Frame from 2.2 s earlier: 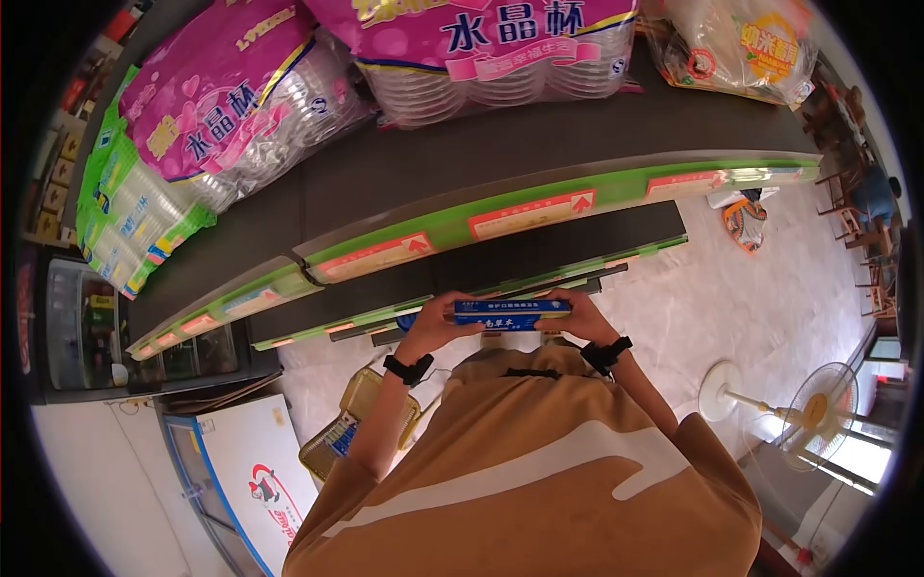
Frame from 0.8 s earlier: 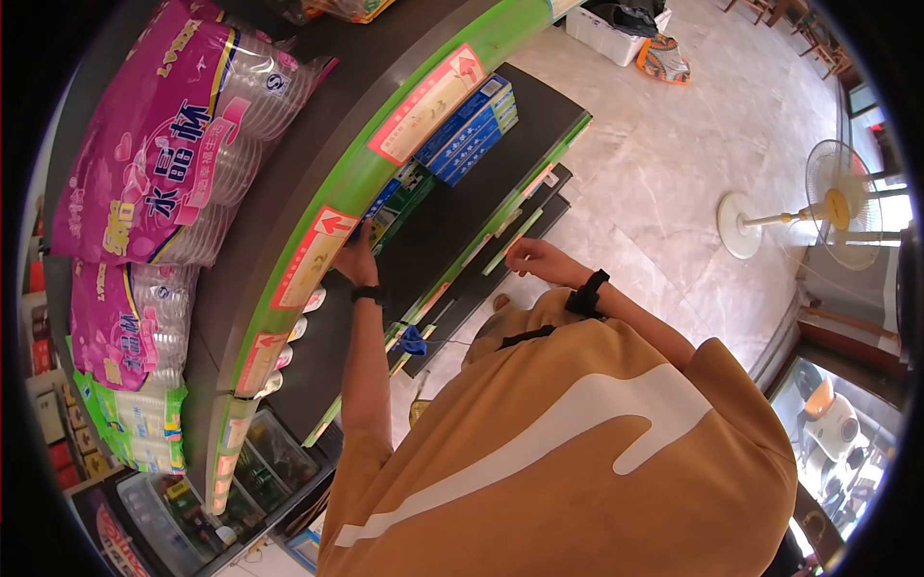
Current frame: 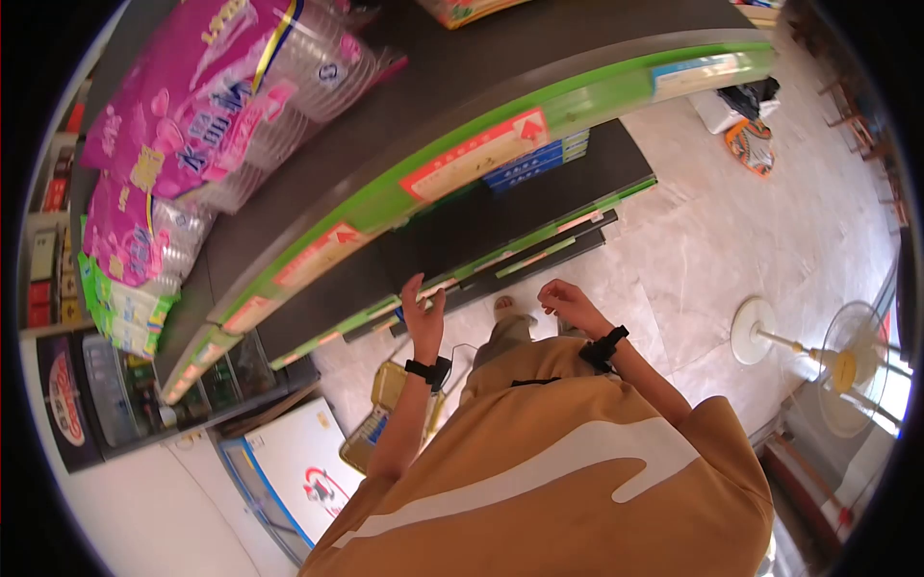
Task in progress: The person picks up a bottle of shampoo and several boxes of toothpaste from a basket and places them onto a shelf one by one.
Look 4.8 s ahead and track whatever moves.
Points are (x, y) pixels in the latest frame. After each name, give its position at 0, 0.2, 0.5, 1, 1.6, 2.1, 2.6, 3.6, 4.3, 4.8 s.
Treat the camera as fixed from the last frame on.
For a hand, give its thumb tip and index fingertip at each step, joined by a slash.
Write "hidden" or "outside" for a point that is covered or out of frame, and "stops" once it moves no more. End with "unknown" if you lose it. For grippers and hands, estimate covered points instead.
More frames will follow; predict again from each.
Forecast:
left hand: (440, 290)/(420, 275) (438, 309)/(428, 298) (434, 351)/(429, 344) (426, 447)/(425, 441) (422, 481)/(422, 474) (373, 475)/(376, 471) (359, 481)/(363, 474) (398, 453)/(402, 449) (393, 445)/(400, 440) (389, 446)/(394, 442)
right hand: (541, 298)/(541, 299) (537, 308)/(537, 309) (504, 319)/(506, 318) (435, 405)/(438, 403) (411, 456)/(415, 455) (369, 457)/(368, 455) (347, 450)/(349, 447) (359, 430)/(362, 428) (373, 435)/(378, 433) (378, 440)/(382, 438)

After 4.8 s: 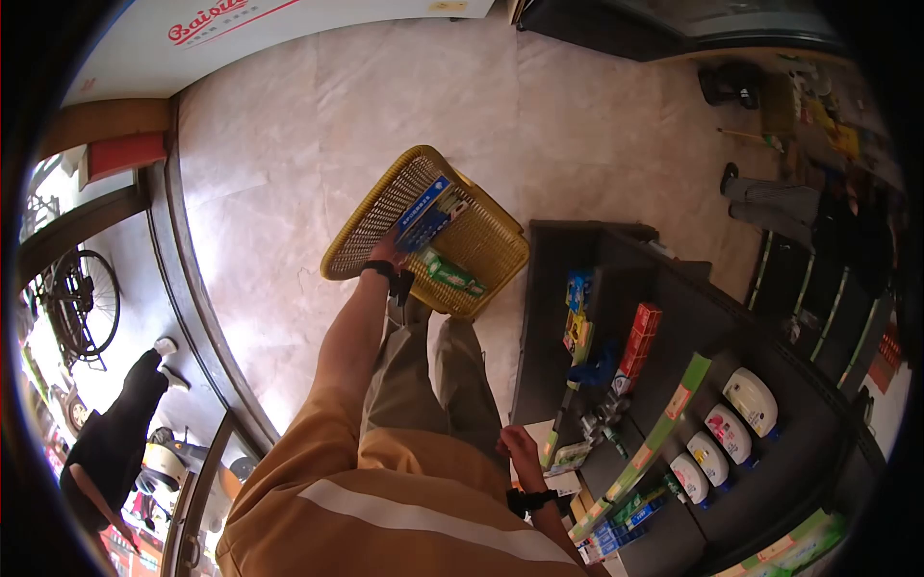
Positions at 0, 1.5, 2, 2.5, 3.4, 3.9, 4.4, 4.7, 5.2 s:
blue toothpaste box: (420, 208) (463, 411) (509, 478) (510, 528) (615, 540) hidden hidden hidden hidden
left hand: (396, 226)/(399, 229) (426, 381)/(432, 361) (511, 453)/(506, 445) (517, 521)/(519, 505) (618, 534)/(629, 528) (642, 509)/(652, 503) (642, 496)/(651, 492) (642, 499)/(652, 495) (634, 525)/(643, 522)
right hand: (505, 433)/(503, 432) (505, 425)/(512, 406) (512, 497)/(515, 479) (504, 537)/(498, 525) (594, 554)/(597, 542) (614, 548)/(619, 534) (614, 548)/(619, 532) (620, 546)/(623, 530) (606, 550)/(613, 537)

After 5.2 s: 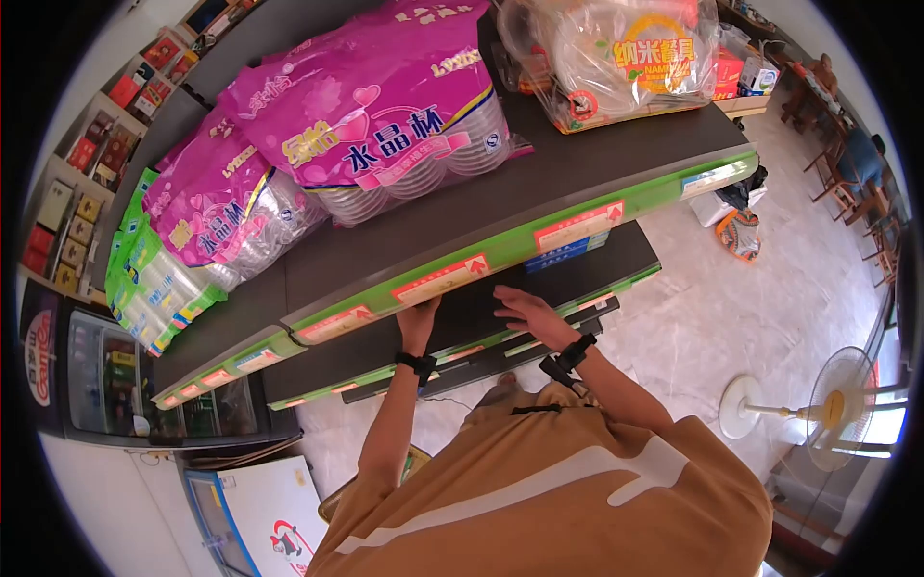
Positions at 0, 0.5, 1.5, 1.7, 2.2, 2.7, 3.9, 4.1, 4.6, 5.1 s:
blue toothpaste box: (370, 499) (370, 499) (370, 499) (370, 499) (370, 499) (370, 499) (370, 499) (382, 493) (351, 507) (342, 503)
left hand: (440, 294)/(427, 285) (457, 391)/(454, 388) (449, 486)/(448, 483) (428, 513)/(428, 510) (407, 527)/(409, 523) (346, 505)/(348, 502) (394, 506)/(393, 503) (402, 500)/(402, 497) (362, 514)/(370, 513) (346, 524)/(350, 519)
right hand: (511, 301)/(500, 288) (520, 351)/(506, 353) (436, 464)/(435, 465) (409, 476)/(408, 474) (384, 511)/(385, 511) (312, 489)/(315, 489) (369, 498)/(372, 498) (374, 502)/(378, 504) (369, 504)/(371, 505) (315, 505)/(319, 506)

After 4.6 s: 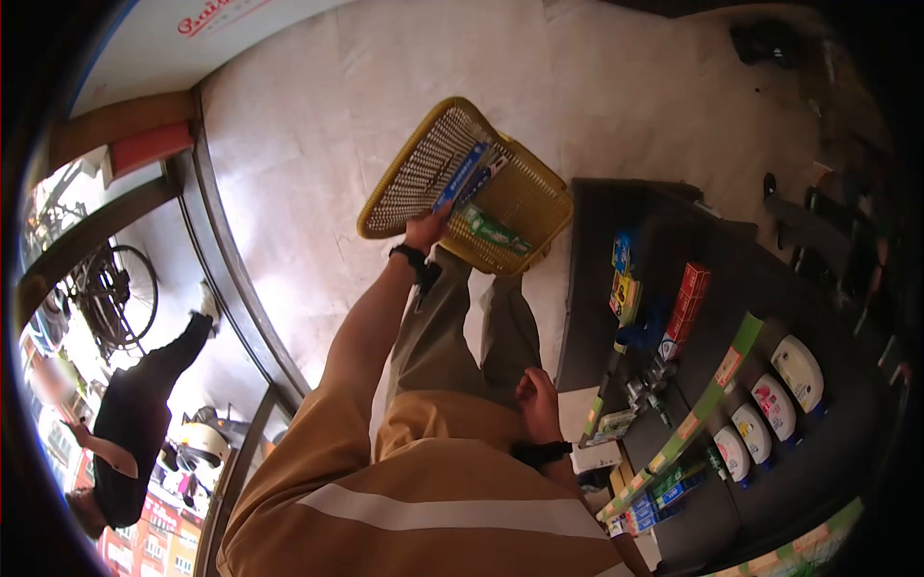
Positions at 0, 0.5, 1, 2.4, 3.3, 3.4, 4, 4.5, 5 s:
blue toothpaste box: (461, 177) (528, 290) (594, 431) (649, 507) hidden hidden hidden (687, 502) (687, 502)
left hand: (444, 203)/(444, 210) (475, 294)/(477, 273) (548, 408)/(559, 382) (649, 510)/(663, 505) (700, 466)/(711, 461) (705, 460)/(716, 455) (674, 503)/(681, 500) (598, 506)/(600, 503) (579, 508)/(581, 502)
right hand: (535, 374)/(529, 373) (591, 385)/(582, 379) (639, 466)/(637, 454) (590, 525)/(594, 516) (619, 517)/(621, 512) (619, 517)/(621, 514) (614, 518)/(614, 515) (603, 510)/(603, 506) (601, 507)/(601, 504)

